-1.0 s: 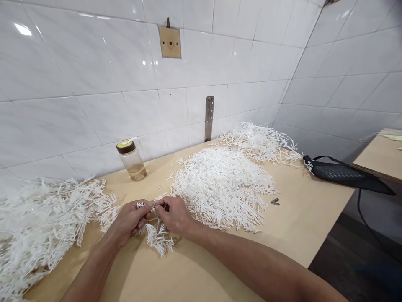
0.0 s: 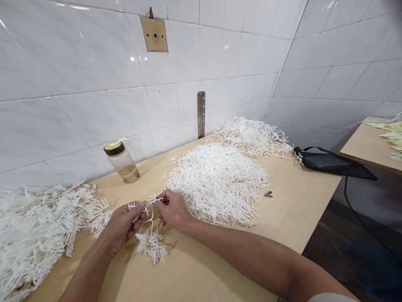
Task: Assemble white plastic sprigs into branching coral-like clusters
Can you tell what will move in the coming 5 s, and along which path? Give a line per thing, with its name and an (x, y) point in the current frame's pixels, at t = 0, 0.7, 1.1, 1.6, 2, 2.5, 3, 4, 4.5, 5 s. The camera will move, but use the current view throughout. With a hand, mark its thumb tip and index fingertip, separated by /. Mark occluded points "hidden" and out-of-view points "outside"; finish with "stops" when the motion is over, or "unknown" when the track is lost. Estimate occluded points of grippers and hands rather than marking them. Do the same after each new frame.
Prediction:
white plastic sprig cluster: (149, 237) (151, 234) (150, 235) (150, 235) (151, 236) (150, 236) (149, 233) (152, 239) (139, 230) (145, 234)
left hand: (150, 204)/(142, 215) (150, 203)/(142, 216) (148, 203)/(140, 219) (144, 206)/(141, 215) (148, 205)/(143, 217) (147, 209)/(146, 217) (145, 202)/(142, 214) (148, 209)/(144, 220) (138, 202)/(135, 214) (130, 196)/(142, 205)
right hand: (153, 203)/(155, 203) (147, 208)/(148, 212) (149, 207)/(150, 214) (145, 210)/(150, 214) (149, 209)/(153, 216) (152, 210)/(153, 216) (154, 210)/(157, 209) (154, 211)/(154, 214) (150, 219)/(151, 220) (186, 167)/(183, 165)

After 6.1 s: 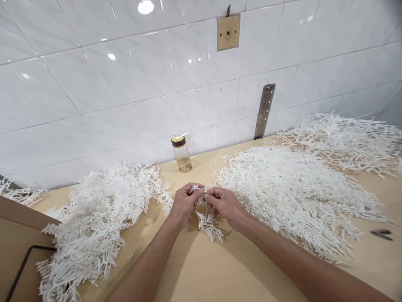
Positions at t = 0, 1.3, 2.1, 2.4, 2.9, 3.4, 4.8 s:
left hand: (207, 188)/(202, 189) (207, 191)/(201, 205) (208, 198)/(201, 203) (208, 194)/(200, 203) (207, 196)/(200, 204) (205, 195)/(201, 201) (206, 193)/(201, 199)
right hand: (203, 196)/(205, 200) (204, 194)/(207, 195) (206, 197)/(208, 196) (205, 197)/(206, 197) (205, 203)/(205, 205) (206, 202)/(207, 203) (204, 201)/(210, 207)

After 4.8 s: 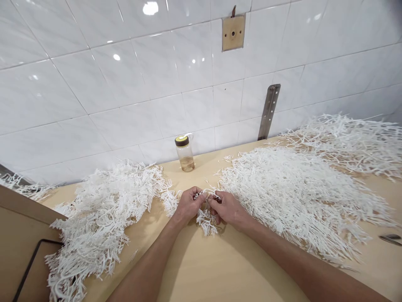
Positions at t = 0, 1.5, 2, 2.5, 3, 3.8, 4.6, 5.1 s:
white plastic sprig cluster: (206, 217) (208, 217) (208, 215) (207, 216) (208, 220) (207, 208) (215, 216) (215, 217)
left hand: (208, 193)/(204, 199) (206, 194)/(203, 199) (203, 190)/(201, 195) (204, 190)/(201, 196) (205, 193)/(203, 199) (206, 189)/(203, 191) (207, 194)/(213, 191) (210, 190)/(208, 191)
right hand: (207, 201)/(213, 206) (207, 201)/(211, 206) (207, 197)/(211, 201) (206, 194)/(208, 203) (206, 203)/(210, 207) (236, 174)/(231, 173) (211, 190)/(215, 196) (214, 192)/(215, 187)

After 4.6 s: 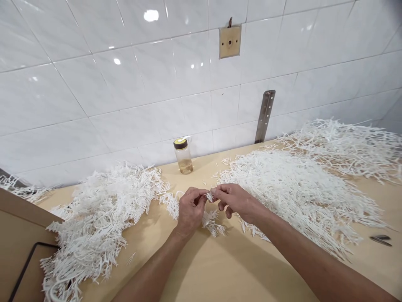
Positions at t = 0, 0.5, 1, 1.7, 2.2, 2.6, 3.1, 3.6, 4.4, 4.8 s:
white plastic sprig cluster: (212, 218) (213, 219) (213, 228) (216, 218) (209, 211) (209, 212) (207, 208) stops
left hand: (205, 196)/(210, 193) (207, 192)/(206, 193) (213, 196)/(211, 206) (211, 198)/(206, 203) (205, 192)/(201, 197) (204, 192)/(201, 197) (203, 191)/(202, 198) (202, 188)/(200, 192) (206, 190)/(204, 196) (205, 189)/(205, 195)
right hand: (209, 192)/(213, 199) (211, 194)/(213, 189) (211, 197)/(213, 197) (213, 194)/(215, 192) (209, 197)/(209, 201) (211, 201)/(212, 204) (213, 201)/(214, 205) (209, 193)/(211, 196) (208, 192)/(212, 201) (208, 196)/(208, 200)

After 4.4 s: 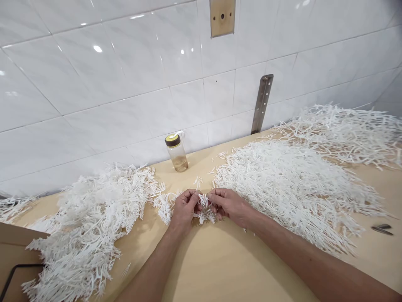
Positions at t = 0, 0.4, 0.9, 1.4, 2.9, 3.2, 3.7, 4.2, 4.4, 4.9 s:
right hand: (205, 195)/(210, 203) (205, 198)/(205, 201) (206, 198)/(207, 197) (206, 198)/(205, 197) (206, 200)/(208, 200) (205, 202)/(208, 201) (204, 199)/(206, 197) (213, 188)/(212, 187) (225, 180)/(217, 175) (204, 199)/(204, 199)

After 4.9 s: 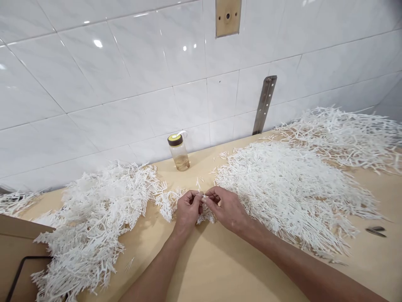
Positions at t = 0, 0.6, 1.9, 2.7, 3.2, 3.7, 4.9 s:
left hand: (203, 192)/(203, 200) (202, 194)/(201, 200) (202, 193)/(201, 200) (204, 195)/(203, 203) (198, 191)/(197, 198) (187, 189)/(185, 199) (202, 194)/(203, 201)
right hand: (206, 199)/(205, 198) (210, 199)/(209, 202) (214, 191)/(216, 189) (208, 196)/(208, 202) (220, 184)/(216, 186) (245, 166)/(239, 163) (212, 185)/(215, 192)

